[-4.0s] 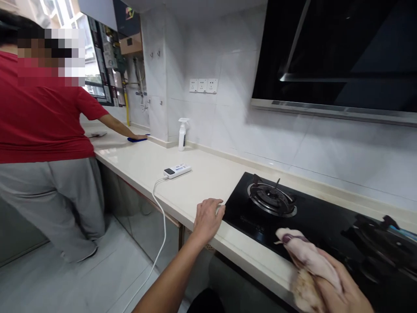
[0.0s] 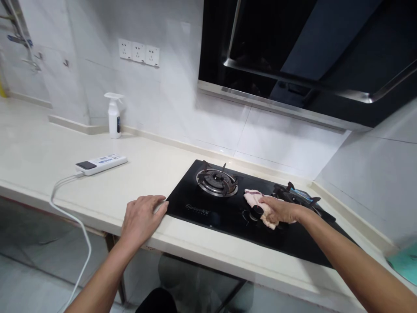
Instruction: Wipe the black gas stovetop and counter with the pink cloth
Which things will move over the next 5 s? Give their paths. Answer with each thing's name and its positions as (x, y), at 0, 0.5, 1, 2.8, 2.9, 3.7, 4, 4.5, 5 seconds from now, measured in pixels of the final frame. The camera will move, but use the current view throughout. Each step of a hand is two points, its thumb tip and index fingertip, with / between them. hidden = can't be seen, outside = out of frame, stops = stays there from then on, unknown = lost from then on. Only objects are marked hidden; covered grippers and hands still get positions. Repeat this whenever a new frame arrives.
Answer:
pink cloth with purple stripe: (262, 207) (253, 201) (244, 195) hidden (295, 257) (206, 238) (208, 225) (212, 226) (179, 217)
left hand: (166, 203)/(165, 201) (167, 202)/(165, 200) (166, 203)/(165, 201) (168, 204)/(166, 202) (168, 204)/(166, 203) (163, 204)/(165, 204) (163, 205)/(165, 204) (238, 232)/(231, 212) (205, 220)/(199, 205)

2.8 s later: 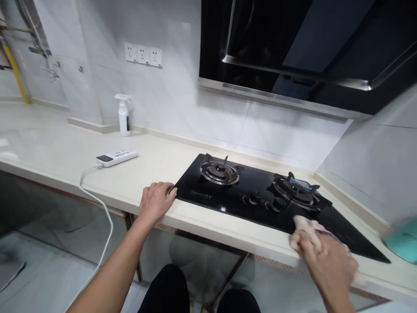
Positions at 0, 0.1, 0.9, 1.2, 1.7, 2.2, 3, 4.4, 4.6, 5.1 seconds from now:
pink cloth with purple stripe: hidden (287, 232) (208, 212) (210, 206) (214, 207) (185, 200) (159, 209) (149, 206) (190, 218) (222, 228)
left hand: (175, 189)/(174, 189) (175, 189)/(174, 189) (172, 189)/(173, 190) (171, 190)/(173, 190) (236, 211)/(231, 195) (208, 202)/(203, 191) (179, 213)/(173, 206) (164, 212)/(160, 203) (210, 233)/(202, 220) (239, 253)/(229, 229)

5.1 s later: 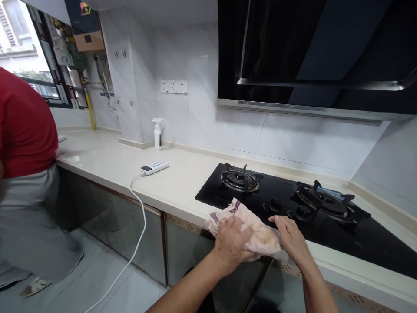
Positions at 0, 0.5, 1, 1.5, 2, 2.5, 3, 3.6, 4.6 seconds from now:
pink cloth with purple stripe: (244, 230) (177, 207) (211, 216) (241, 229) (226, 221) (238, 230) (232, 226) (226, 222) (402, 281)
left hand: (261, 254)/(251, 230) (186, 214)/(183, 202) (225, 230)/(220, 218) (255, 255)/(251, 224) (209, 197)/(211, 195) (207, 196)/(206, 195) (209, 198)/(208, 197) stops
right hand: (276, 218)/(268, 223) (275, 219)/(266, 221) (275, 218)/(267, 222) (277, 225)/(270, 223) (220, 240)/(217, 215) (240, 251)/(235, 229) unknown

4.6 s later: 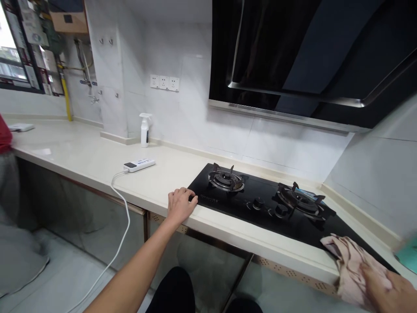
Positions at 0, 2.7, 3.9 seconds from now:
left hand: (195, 196)/(195, 197) (197, 197)/(195, 196) (201, 238)/(206, 237)

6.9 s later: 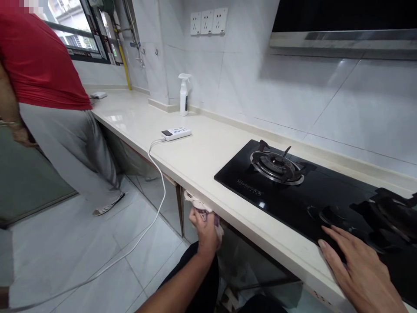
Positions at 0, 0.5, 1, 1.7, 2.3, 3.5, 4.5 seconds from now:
pink cloth with purple stripe: (204, 214) outside (260, 269) (249, 201) (240, 199) (245, 189) (244, 199)
left hand: (208, 214)/(198, 204) outside/(317, 294) (266, 263)/(264, 234) (243, 182)/(239, 166) (220, 175)/(227, 170) (226, 174)/(226, 167) (228, 178)/(228, 171)
right hand: (323, 247)/(321, 230) (322, 240)/(318, 226) (320, 241)/(317, 226) (317, 239)/(314, 225) (237, 193)/(236, 182) (230, 192)/(238, 178) (244, 206)/(242, 199)

